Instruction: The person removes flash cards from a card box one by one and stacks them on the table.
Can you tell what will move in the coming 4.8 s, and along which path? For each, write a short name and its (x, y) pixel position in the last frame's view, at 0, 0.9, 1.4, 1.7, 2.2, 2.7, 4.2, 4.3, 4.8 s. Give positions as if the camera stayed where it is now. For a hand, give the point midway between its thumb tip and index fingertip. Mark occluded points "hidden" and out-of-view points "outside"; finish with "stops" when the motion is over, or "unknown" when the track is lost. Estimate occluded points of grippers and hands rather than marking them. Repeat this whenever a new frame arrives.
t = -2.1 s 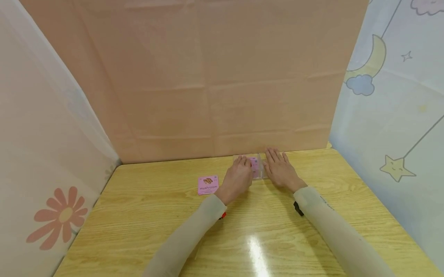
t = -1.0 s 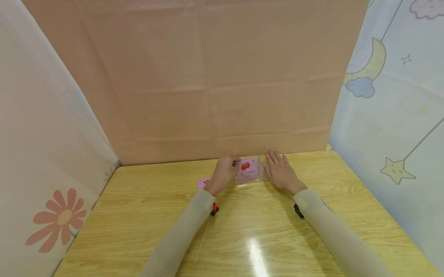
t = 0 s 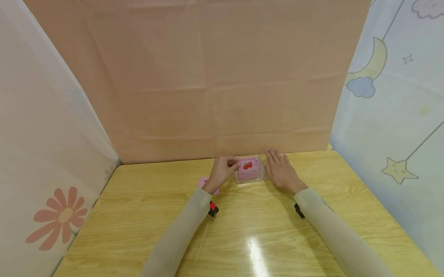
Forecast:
pink tomato flash card: (248, 167) (248, 168) (245, 163) (242, 161) (236, 166) (228, 172) (209, 184) (208, 185) (205, 187)
left hand: (244, 165) (242, 163) (238, 159) (235, 158) (228, 162) (219, 167) (199, 180) (199, 180) (196, 182)

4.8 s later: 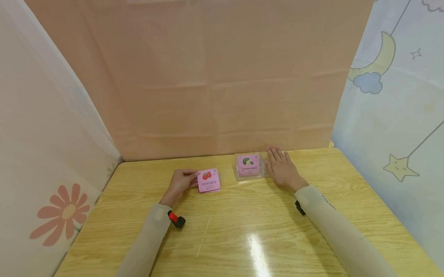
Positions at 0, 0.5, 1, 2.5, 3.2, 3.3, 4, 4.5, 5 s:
left hand: (200, 175) (200, 176) (201, 176) (201, 172) (207, 166) (209, 164) (222, 161) (226, 162) (232, 160)

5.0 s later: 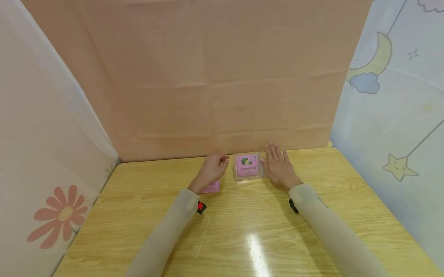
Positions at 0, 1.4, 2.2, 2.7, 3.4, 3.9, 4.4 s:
pink broccoli flash card: (247, 165) (247, 165) (247, 165) (247, 165) (247, 165) (247, 165) (259, 166)
left hand: (232, 161) (248, 159) (252, 161) stops

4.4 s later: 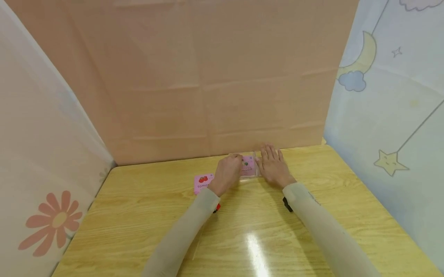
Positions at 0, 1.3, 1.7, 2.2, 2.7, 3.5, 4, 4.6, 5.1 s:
pink broccoli flash card: (248, 165) (246, 165) (244, 164) (241, 162) (238, 159) (227, 163) (222, 166) (212, 172) (207, 177)
left hand: (245, 162) (241, 163) (241, 162) (236, 158) (231, 155) (220, 158) (214, 161) (204, 166) (198, 171)

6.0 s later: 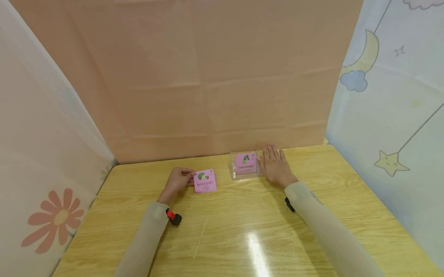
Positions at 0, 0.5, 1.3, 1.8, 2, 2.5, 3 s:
left hand: (196, 174) (196, 174) (198, 176) (197, 176) (197, 176) (198, 173) (204, 168)

